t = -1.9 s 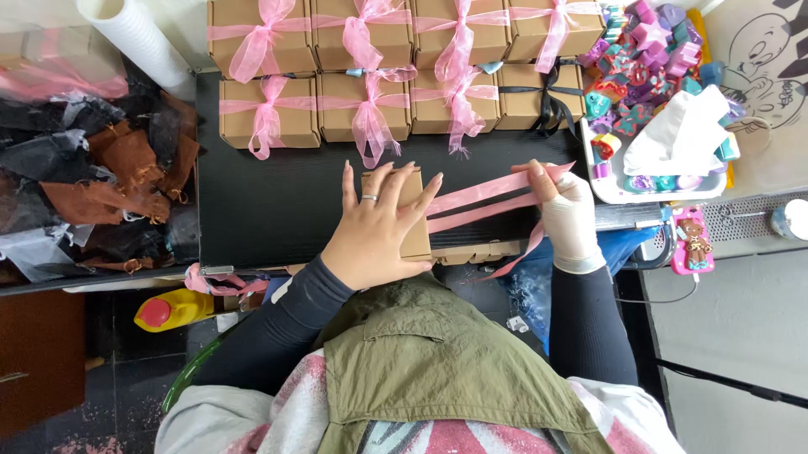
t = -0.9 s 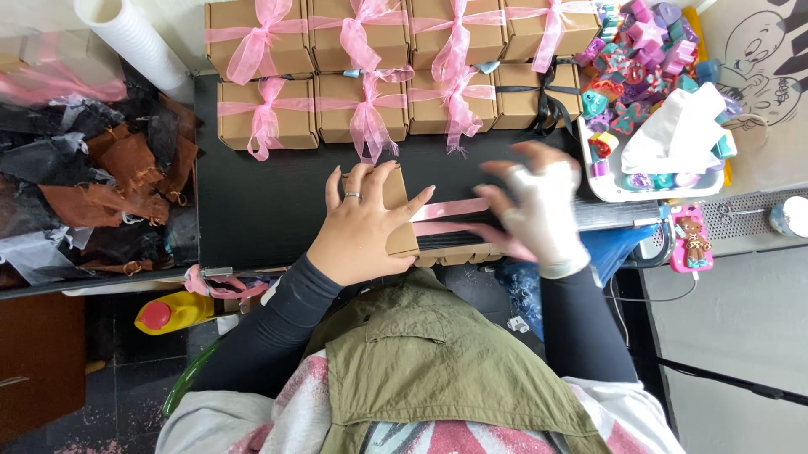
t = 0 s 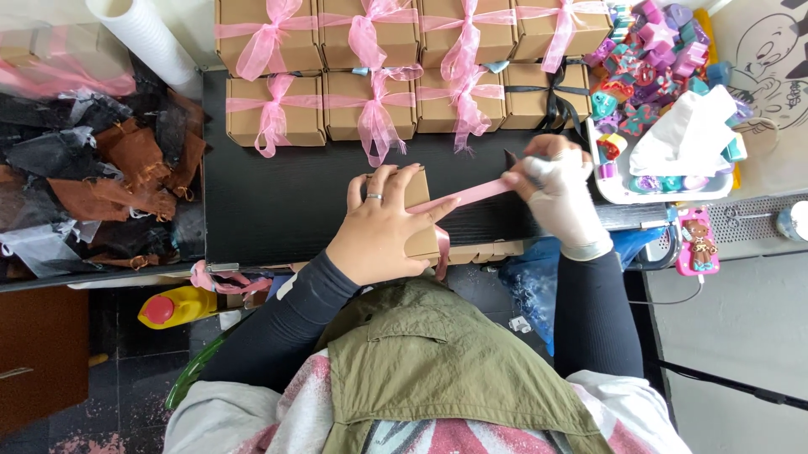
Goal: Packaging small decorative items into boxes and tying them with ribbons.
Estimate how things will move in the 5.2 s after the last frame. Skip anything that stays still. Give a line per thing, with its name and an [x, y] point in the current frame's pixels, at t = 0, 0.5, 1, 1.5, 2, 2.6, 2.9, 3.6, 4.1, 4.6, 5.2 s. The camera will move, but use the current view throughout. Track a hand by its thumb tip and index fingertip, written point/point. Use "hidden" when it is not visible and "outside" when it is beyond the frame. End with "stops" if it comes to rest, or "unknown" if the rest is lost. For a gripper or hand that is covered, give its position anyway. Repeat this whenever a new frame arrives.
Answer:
closed brown cardboard gift box: [399, 214] [402, 212] [400, 213] [402, 210] [403, 208] [416, 217] [429, 216] [437, 207] [437, 216] [438, 218] [447, 237]
pink satin ribbon: [461, 199] [460, 197] [455, 211] [446, 200] [424, 216] [413, 227] [421, 218] [432, 219] [434, 222] [436, 227] [450, 249]
left hand: [426, 264]/[458, 203] [422, 264]/[451, 207] [423, 264]/[447, 200] [443, 237]/[443, 192] [440, 226]/[439, 173] [415, 228]/[411, 171] [409, 214]/[413, 175] [393, 226]/[420, 173] [403, 206]/[428, 169] [399, 217]/[425, 173] [380, 274]/[414, 265]
right hand: [505, 184]/[515, 175] [442, 260]/[465, 262] [490, 245]/[483, 257] [458, 211]/[441, 228] [396, 268]/[422, 269] [422, 192]/[424, 151] [435, 183]/[443, 174] [474, 207]/[485, 205] [469, 219]/[476, 237] [464, 237]/[461, 264] [478, 246]/[474, 252]

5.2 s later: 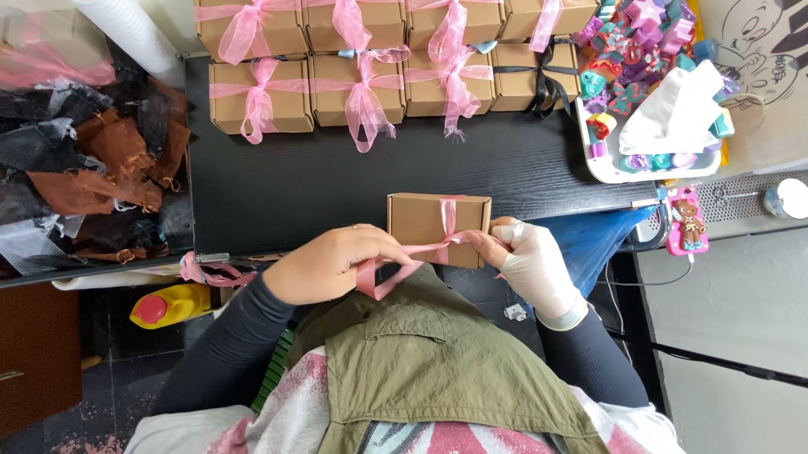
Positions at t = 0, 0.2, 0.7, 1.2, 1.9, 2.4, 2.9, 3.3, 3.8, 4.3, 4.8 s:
closed brown cardboard gift box: [439, 230] [434, 231] [433, 231] [431, 228] [442, 179] [448, 197] [475, 232] [512, 199] [480, 207] [416, 211] [417, 204]
pink satin ribbon: [443, 242] [443, 241] [446, 239] [447, 236] [445, 200] [454, 212] [495, 229] [491, 208] [477, 211] [437, 217] [433, 204]
left hand: [372, 269]/[406, 258] [350, 276]/[405, 251] [421, 251]/[424, 246] [396, 234]/[413, 253] [447, 226]/[452, 235] [429, 214]/[418, 216] [387, 245]/[381, 259] [442, 253]/[439, 271] [437, 241]/[445, 236] [400, 212]/[387, 180] [405, 203]/[369, 154]
right hand: [471, 238]/[467, 245] [469, 236]/[462, 244] [470, 234]/[464, 248] [469, 227]/[461, 239] [459, 214]/[483, 226] [475, 214]/[486, 219] [531, 217]/[519, 239] [498, 209]/[472, 192] [529, 208]/[497, 199] [463, 219]/[473, 236] [444, 195]/[470, 216]

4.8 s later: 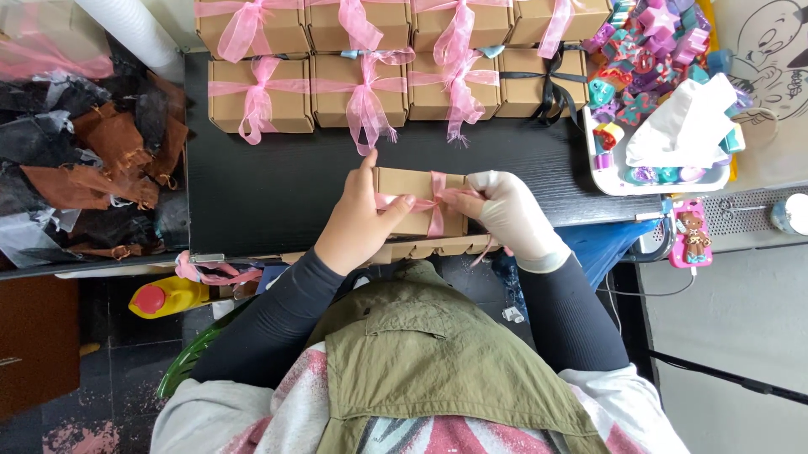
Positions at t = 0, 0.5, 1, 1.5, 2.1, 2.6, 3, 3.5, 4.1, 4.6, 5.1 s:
closed brown cardboard gift box: [420, 203] [422, 207] [424, 209] [426, 208] [429, 207] [432, 210] [431, 208] [431, 208] [434, 195] stops
left hand: [408, 202]/[372, 151] [441, 246]/[427, 219] [452, 257]/[456, 226] [375, 162]/[379, 152] [442, 208]/[432, 201] [454, 232]/[439, 217] [448, 209]/[439, 214] [449, 206]/[438, 210] [462, 227]/[440, 205] [425, 235]/[430, 167] [410, 213]/[378, 224]
right hand: [447, 195]/[474, 216] [458, 178]/[446, 203] [460, 181]/[443, 202] [463, 183]/[452, 202] [469, 193]/[459, 214] [478, 134]/[488, 138] [451, 245]/[456, 231] [449, 235]/[455, 221] [485, 251]/[495, 241] [443, 234]/[463, 219] [455, 219]/[458, 199]

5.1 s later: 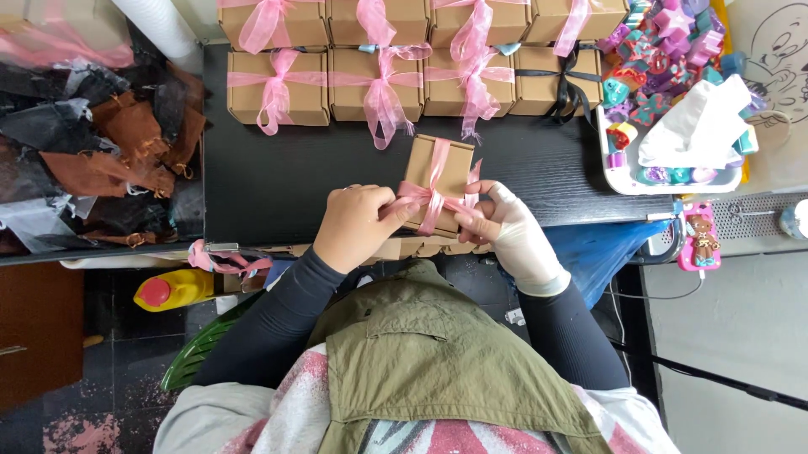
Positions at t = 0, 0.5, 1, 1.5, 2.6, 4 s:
left hand: [415, 207]/[382, 218] [393, 192]/[376, 208] [400, 234]/[403, 236] [423, 206]/[443, 192] [444, 209]/[457, 187] [441, 201]/[449, 192]
right hand: [460, 215]/[464, 195] [464, 203]/[461, 202] [468, 217]/[449, 201] [464, 216]/[449, 201] [488, 185]/[485, 204] [454, 223]/[462, 215]

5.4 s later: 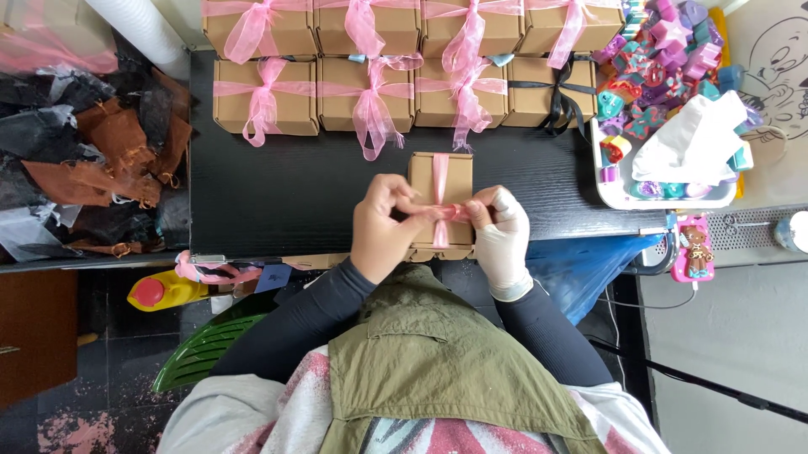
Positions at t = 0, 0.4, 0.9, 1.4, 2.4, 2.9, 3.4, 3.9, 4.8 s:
closed brown cardboard gift box: [441, 199] [451, 193] [446, 179] [466, 172] [577, 77] stops
pink satin ribbon: [441, 211] [451, 208] [441, 207] [471, 173] [631, 74] stops
left hand: [436, 210]/[409, 192] [398, 216]/[369, 210] [417, 244]/[422, 227] [355, 202]/[351, 197] [369, 189]/[365, 192] [413, 188]/[406, 192] [409, 184]/[404, 188] [402, 185]/[396, 189] [399, 183]/[394, 188]
right hand: [468, 201]/[472, 209] [484, 193]/[488, 201] [433, 234]/[449, 170] [465, 217]/[462, 138] [580, 182]/[586, 175] [503, 247]/[525, 239] [519, 233]/[541, 233] [520, 224]/[523, 215] [532, 204]/[541, 201]

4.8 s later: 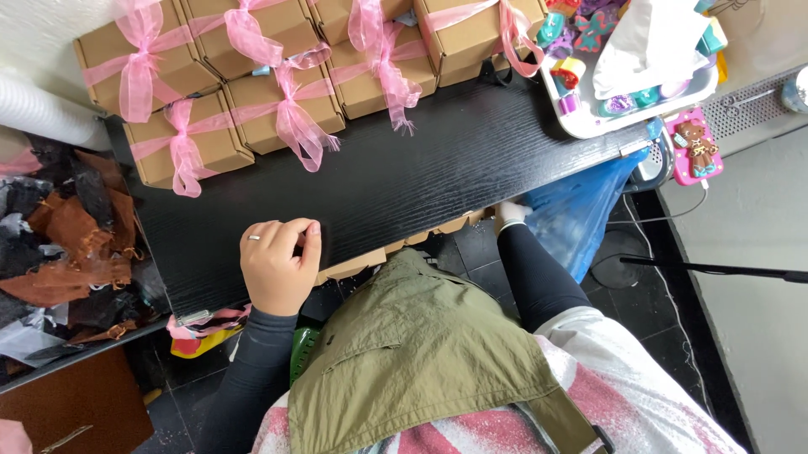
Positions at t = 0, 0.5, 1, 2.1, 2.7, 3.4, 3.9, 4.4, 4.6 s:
open empty cardboard box: hidden hidden hidden [456, 267] [328, 180] [335, 172] stops
blue plastic bag: [574, 212] [574, 212] [574, 212] [574, 212] [574, 212] [531, 246] [524, 237] stops
left hand: [315, 224]/[312, 231] [312, 223]/[310, 228] [309, 227]/[307, 232] [401, 334]/[420, 281] [311, 216]/[312, 192] [460, 304]/[466, 296] [462, 277]/[468, 250] [466, 287]/[460, 241] [471, 289]/[464, 248]
right hand: [497, 177]/[508, 170] [494, 199]/[517, 183] [512, 175]/[501, 169] [446, 254]/[422, 244] [543, 227]/[554, 222] [487, 232]/[476, 234] [467, 287]/[453, 255] [478, 272]/[470, 245] [474, 257]/[473, 242]

